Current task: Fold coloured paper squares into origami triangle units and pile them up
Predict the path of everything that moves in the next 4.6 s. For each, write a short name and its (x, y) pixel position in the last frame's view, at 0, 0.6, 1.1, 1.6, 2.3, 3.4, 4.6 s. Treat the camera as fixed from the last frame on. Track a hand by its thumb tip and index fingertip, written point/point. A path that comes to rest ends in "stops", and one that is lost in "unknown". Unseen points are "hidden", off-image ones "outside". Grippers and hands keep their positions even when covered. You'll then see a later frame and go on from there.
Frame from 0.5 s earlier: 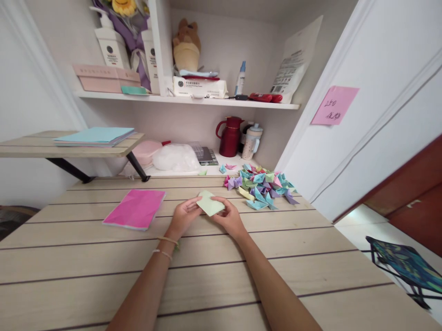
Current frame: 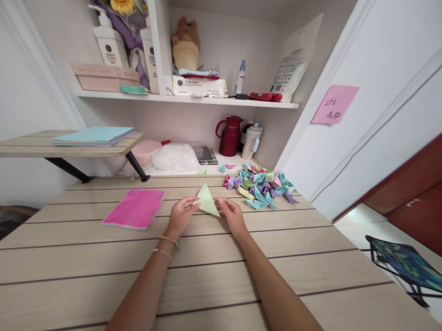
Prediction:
light green origami paper: (207, 201) (209, 211) (211, 216) (210, 218) (210, 210) (207, 209) (211, 211)
left hand: (200, 205)/(198, 200) (203, 205)/(204, 204) (204, 207)/(208, 205) (206, 212)/(205, 202) (204, 209)/(201, 206) (202, 207)/(203, 209) (208, 210)/(211, 214)
right hand: (219, 203)/(215, 200) (216, 209)/(215, 209) (216, 210)/(211, 206) (218, 214)/(211, 207) (219, 205)/(219, 198) (213, 209)/(209, 212) (215, 212)/(210, 207)

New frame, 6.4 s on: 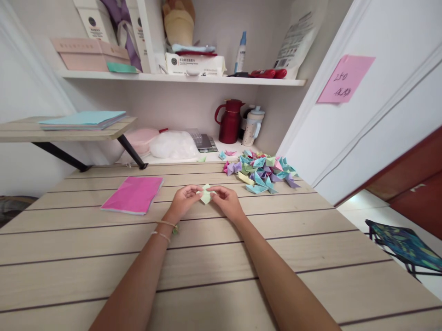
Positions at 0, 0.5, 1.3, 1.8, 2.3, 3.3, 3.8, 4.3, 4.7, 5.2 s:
light green origami paper: (205, 195) (203, 192) (208, 197) (206, 198) (206, 198) (204, 200) (209, 191) (204, 195) (199, 190) (204, 183)
left hand: (204, 196)/(202, 191) (205, 195)/(203, 195) (207, 198)/(205, 190) (203, 195)/(201, 190) (204, 196)/(199, 194) (203, 195)/(196, 195) (205, 197)/(200, 183) (206, 199)/(202, 193) (201, 192)/(197, 188) (201, 193)/(196, 182)

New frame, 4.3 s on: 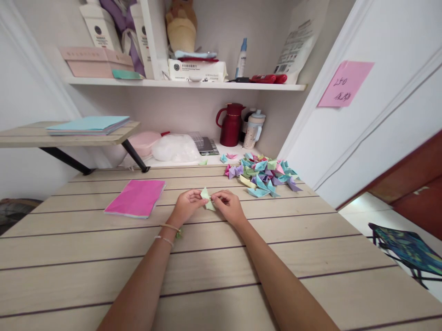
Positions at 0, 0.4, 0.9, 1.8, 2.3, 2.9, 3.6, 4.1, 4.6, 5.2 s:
light green origami paper: (207, 199) (201, 193) (206, 186) (236, 183) (254, 182) stops
magenta origami paper: (137, 198) (137, 198) (137, 198) (137, 198) (137, 199) (208, 172) (203, 191) (210, 188) (207, 183) (210, 188)
left hand: (209, 202)/(205, 197) (204, 195)/(200, 191) (203, 196)/(199, 185) (203, 200)/(202, 193) (203, 204)/(207, 200) (205, 201)/(201, 189) (199, 197)/(200, 190) (200, 194)/(199, 186) (197, 190)/(193, 188) (203, 195)/(203, 187)
right hand: (214, 199)/(210, 199) (209, 202)/(208, 193) (217, 194)/(214, 193) (220, 190)/(221, 179) (145, 219)/(144, 221) (223, 184)/(225, 181) (217, 202)/(221, 183) (221, 195)/(220, 193) (224, 190)/(224, 190) (216, 206)/(209, 201)

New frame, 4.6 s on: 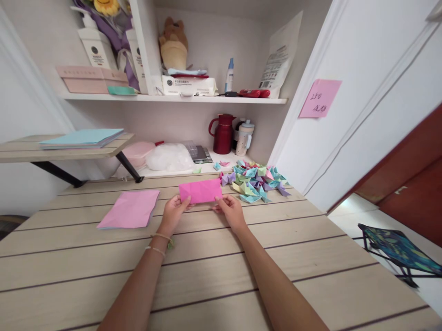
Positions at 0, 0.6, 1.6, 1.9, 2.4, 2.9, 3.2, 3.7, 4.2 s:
magenta origami paper: (201, 191) (204, 196) (198, 198) (201, 194) (209, 195) (203, 200) stops
left hand: (191, 199)/(187, 197) (197, 204)/(197, 196) (198, 205)/(195, 198) (198, 205)/(192, 192) (198, 205)/(201, 204) (200, 212)/(199, 204) (201, 213)/(198, 196) (197, 205)/(194, 199) (199, 205)/(198, 201)
right hand: (217, 199)/(218, 198) (210, 215)/(202, 210) (207, 210)/(206, 209) (207, 211)/(211, 192) (209, 209)/(207, 207) (208, 211)/(208, 205) (206, 216)/(206, 201) (212, 203)/(210, 198) (211, 207)/(211, 208)

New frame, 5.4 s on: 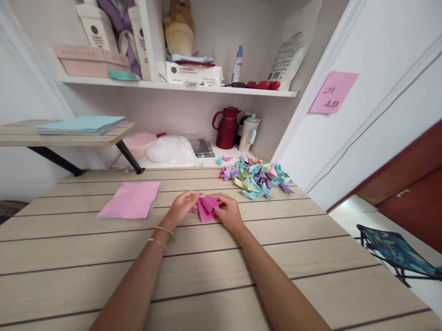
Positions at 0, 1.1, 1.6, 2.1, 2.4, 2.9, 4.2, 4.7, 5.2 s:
magenta origami paper: (207, 208) (211, 212) (211, 216) (212, 215) (205, 211) (207, 208) (207, 202) (206, 199) (200, 202)
left hand: (201, 198)/(204, 195) (203, 209)/(207, 199) (203, 207)/(205, 196) (204, 204)/(204, 195) (200, 201)/(199, 193) (201, 200)/(202, 195) (200, 199)/(199, 200) (201, 205)/(201, 195) (204, 205)/(204, 200)
right hand: (214, 207)/(206, 199) (214, 208)/(208, 201) (212, 210)/(202, 205) (212, 211)/(205, 205) (212, 211)/(206, 197) (212, 200)/(214, 203) (214, 198)/(212, 201) (210, 205)/(209, 193) (211, 201)/(206, 201)

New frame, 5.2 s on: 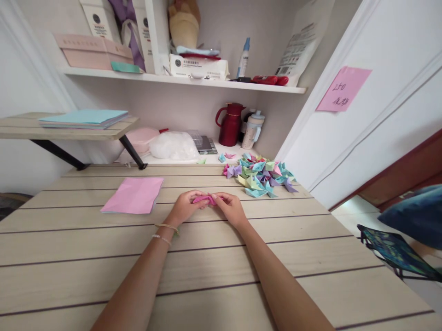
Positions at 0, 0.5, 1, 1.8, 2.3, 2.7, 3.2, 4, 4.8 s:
right hand: (215, 198)/(209, 197) (216, 198)/(216, 210) (214, 200)/(211, 210) (214, 200)/(209, 193) (216, 196)/(214, 197) (210, 205)/(210, 193) (214, 198)/(209, 203) (217, 201)/(210, 197) (212, 200)/(208, 198)

